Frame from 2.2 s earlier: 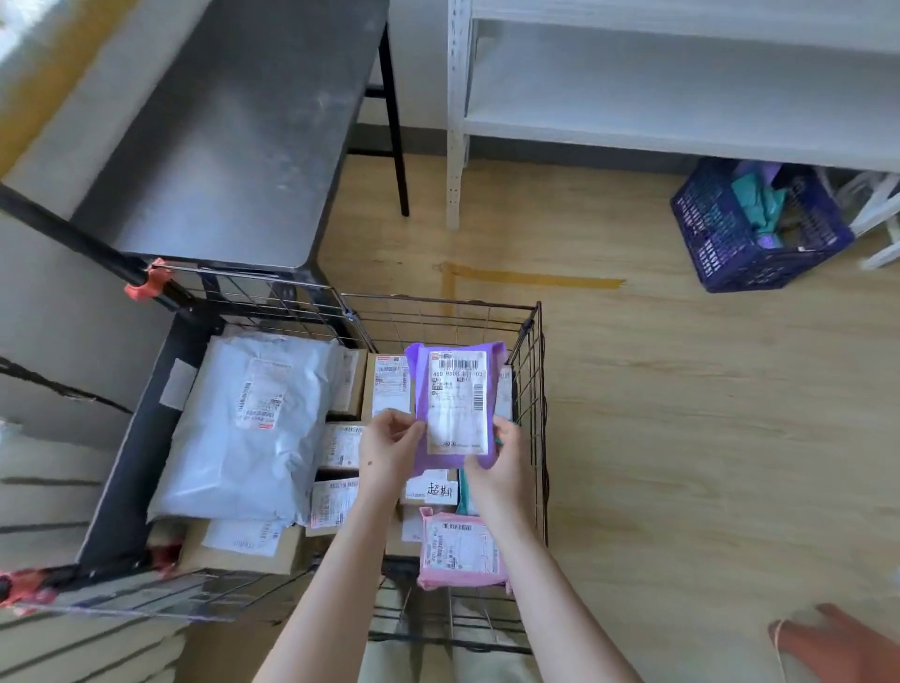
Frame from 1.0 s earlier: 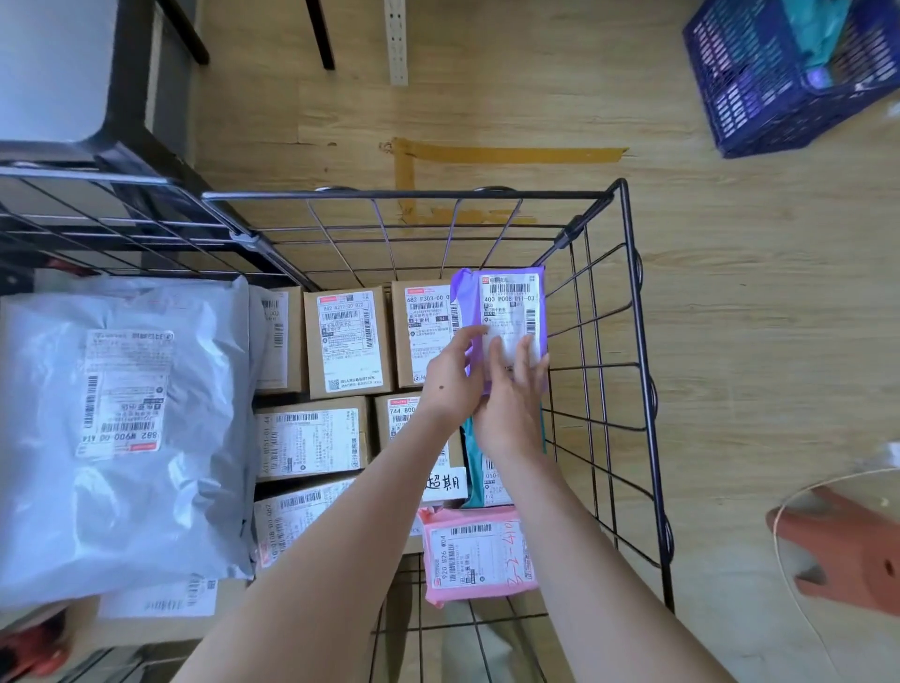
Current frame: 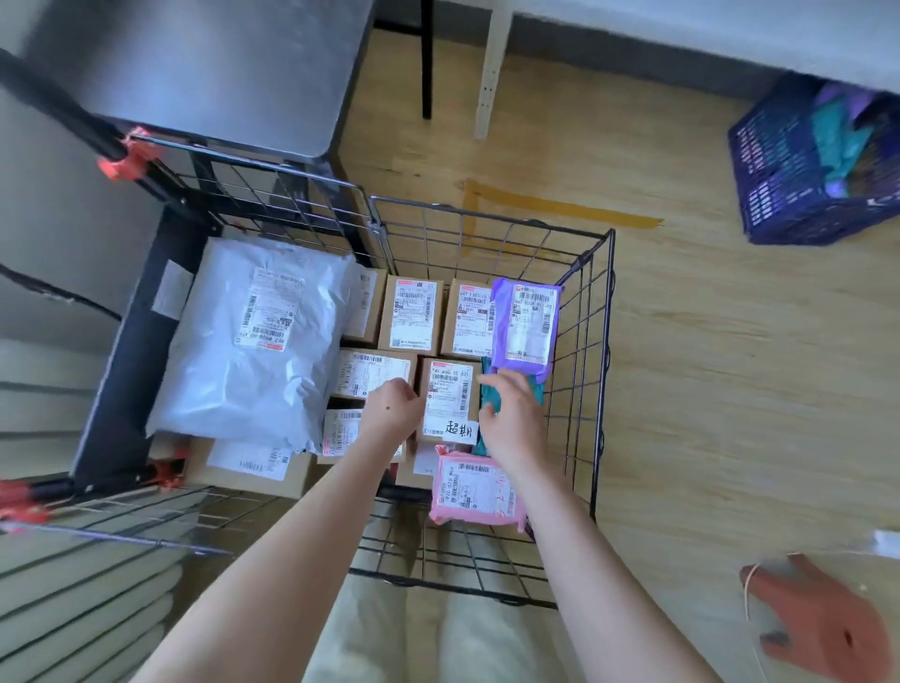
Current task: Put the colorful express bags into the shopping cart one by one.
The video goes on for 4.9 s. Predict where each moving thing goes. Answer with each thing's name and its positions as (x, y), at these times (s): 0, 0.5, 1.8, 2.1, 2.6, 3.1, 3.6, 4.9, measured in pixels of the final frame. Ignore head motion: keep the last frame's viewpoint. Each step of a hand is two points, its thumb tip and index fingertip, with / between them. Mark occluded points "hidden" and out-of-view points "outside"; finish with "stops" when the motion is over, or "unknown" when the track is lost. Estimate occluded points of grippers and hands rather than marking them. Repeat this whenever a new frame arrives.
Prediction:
left hand: (412, 400)/(414, 401) (381, 455)/(353, 451) outside outside unknown
right hand: (492, 402)/(481, 374) (427, 417)/(410, 399) outside outside unknown

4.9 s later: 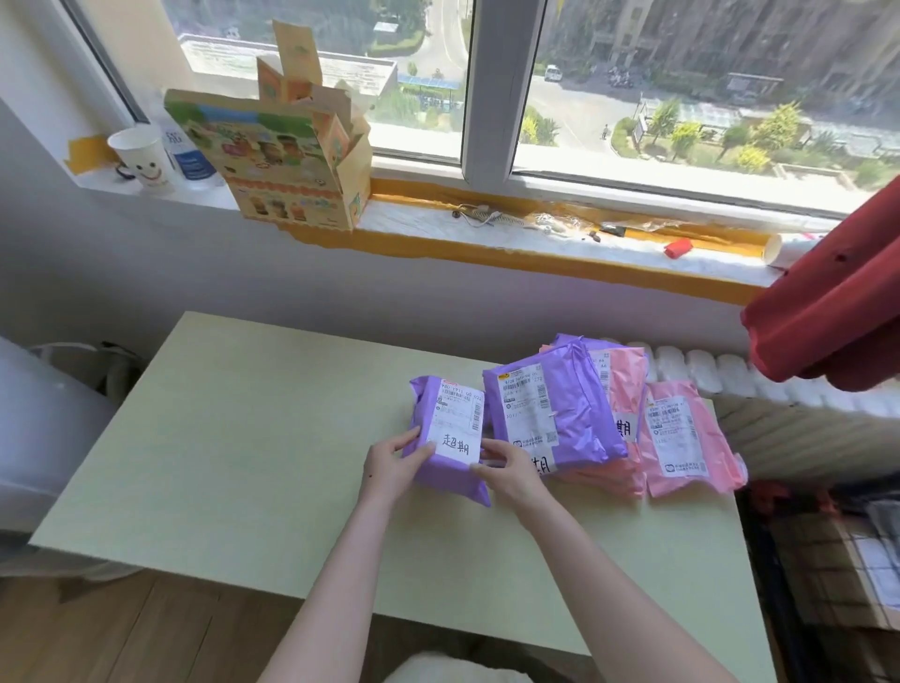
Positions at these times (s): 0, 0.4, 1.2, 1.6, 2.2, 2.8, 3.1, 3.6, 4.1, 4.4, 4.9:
thick purple express bag with handwriting: (450, 434) (450, 365) (738, 384) outside outside outside outside outside outside outside outside
left hand: (433, 447)/(418, 429) (437, 419)/(409, 372) (702, 459)/(696, 381) outside outside outside outside outside outside outside outside
right hand: (473, 472)/(473, 448) (477, 425)/(486, 384) (779, 503)/(813, 440) outside outside outside outside outside outside outside outside

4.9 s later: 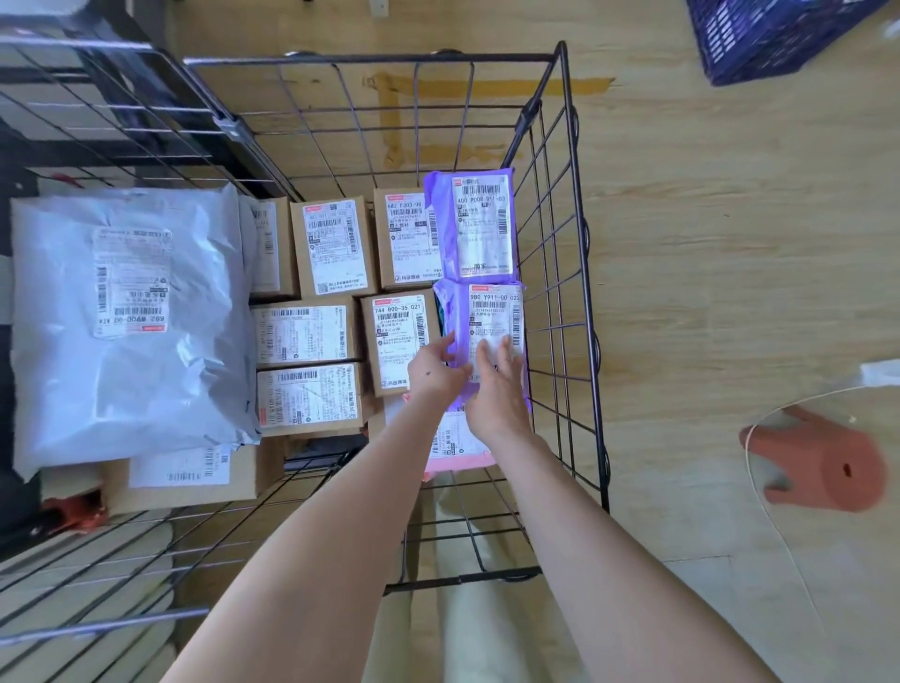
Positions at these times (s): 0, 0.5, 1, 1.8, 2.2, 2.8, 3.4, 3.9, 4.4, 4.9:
thick purple express bag with handwriting: (484, 341) (482, 340) (483, 370) stops
left hand: (467, 364)/(448, 333) (440, 344)/(433, 340) (321, 333)/(347, 346) unknown
right hand: (492, 397)/(485, 334) (501, 383)/(488, 332) (411, 404)/(400, 349) unknown

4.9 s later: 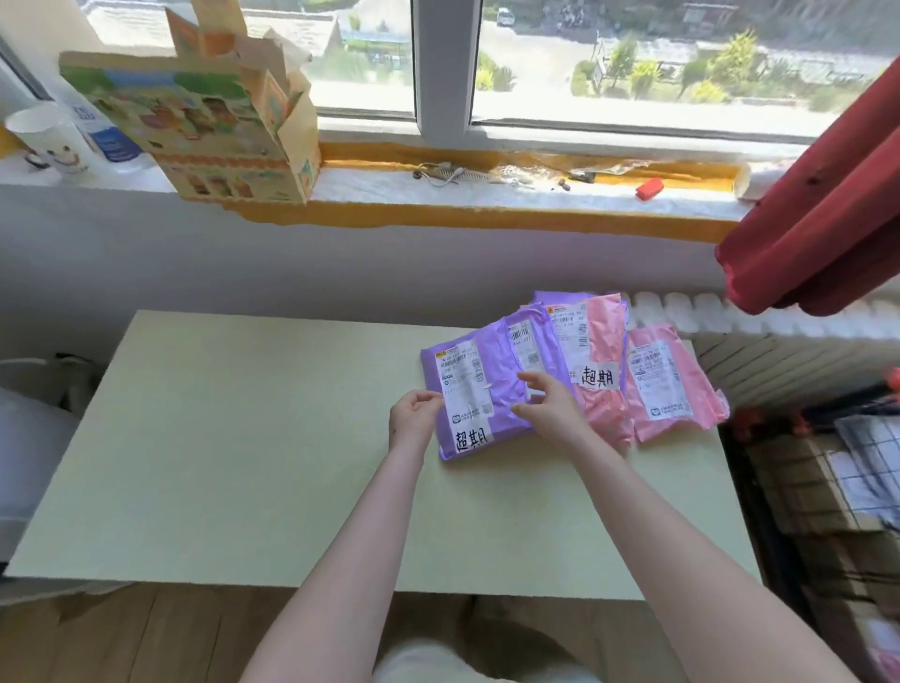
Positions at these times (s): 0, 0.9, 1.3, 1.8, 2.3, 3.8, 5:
flat purple express bag with handwriting: (478, 390) (501, 359) (598, 381) (796, 500) outside outside outside
left hand: (440, 404)/(443, 401) (446, 366)/(432, 342) (529, 376)/(533, 351) (715, 491)/(727, 450) outside outside outside
right hand: (514, 410)/(516, 377) (539, 386)/(534, 366) (642, 423)/(659, 399) (879, 583)/outside outside outside outside

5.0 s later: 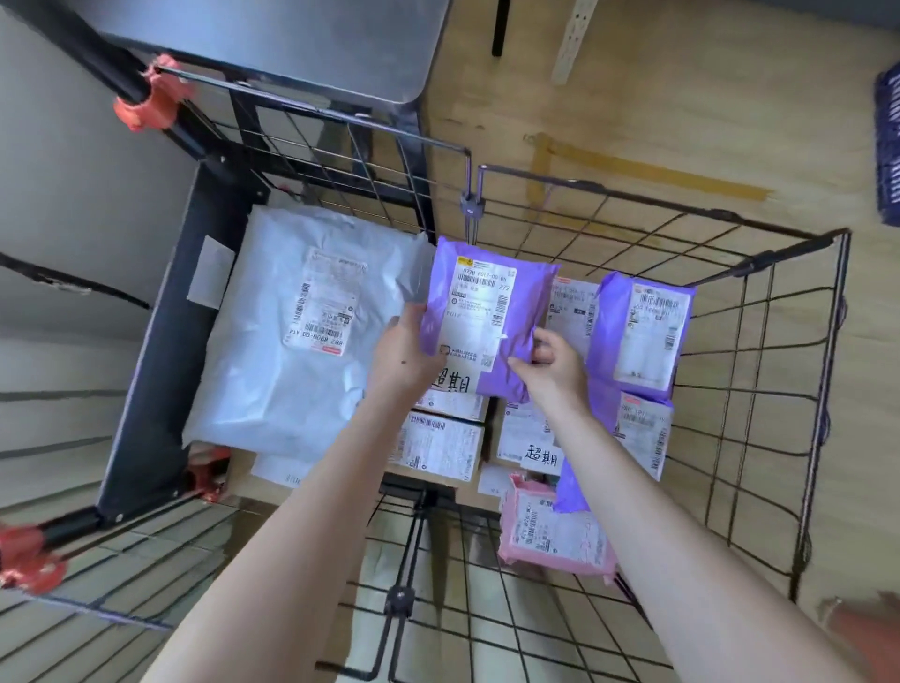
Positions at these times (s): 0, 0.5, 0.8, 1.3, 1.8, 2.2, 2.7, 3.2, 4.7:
flat purple express bag with handwriting: (485, 321) (474, 310) (475, 308) (463, 323) stops
left hand: (439, 359)/(426, 315) (430, 362)/(440, 324) (435, 352)/(443, 319) (461, 325)/(469, 329) unknown
right hand: (508, 359)/(526, 332) (497, 339)/(511, 318) (500, 342)/(519, 317) (547, 342)/(537, 307) (575, 638)/(506, 592) unknown

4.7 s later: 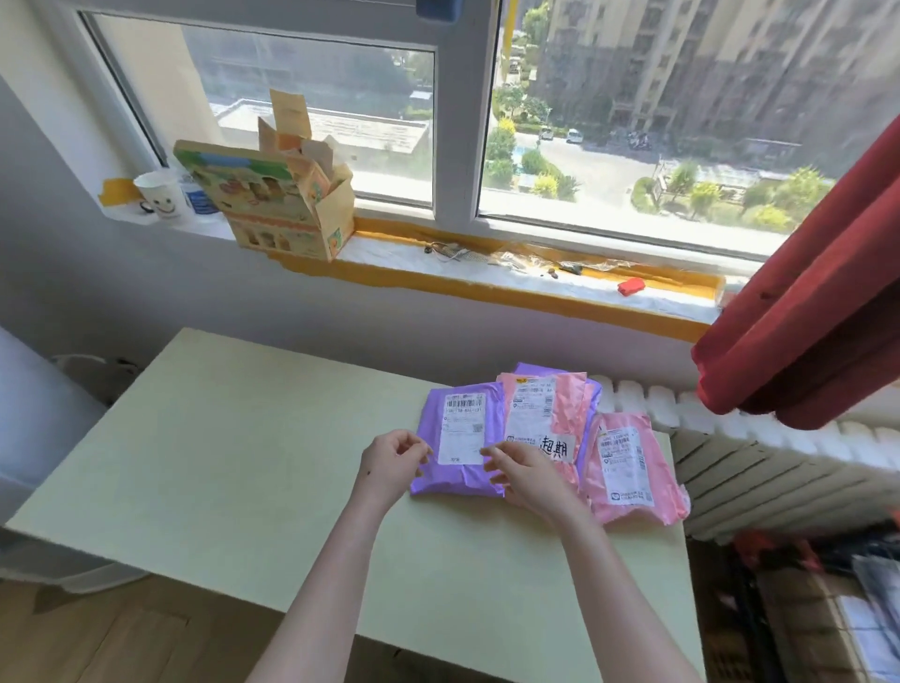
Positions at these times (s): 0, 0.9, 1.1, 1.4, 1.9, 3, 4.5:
purple express bag with plain printed label: (460, 439) (459, 439) (457, 440) (450, 448) (460, 426) (631, 464) outside
left hand: (419, 450)/(427, 457) (431, 467)/(410, 455) (432, 463)/(416, 455) (437, 482)/(439, 475) (429, 452)/(427, 444) (590, 469)/(583, 440) outside
right hand: (491, 450)/(479, 456) (489, 477)/(497, 446) (489, 477)/(499, 445) (483, 486)/(480, 461) (487, 468)/(494, 453) (674, 531)/(681, 537) outside

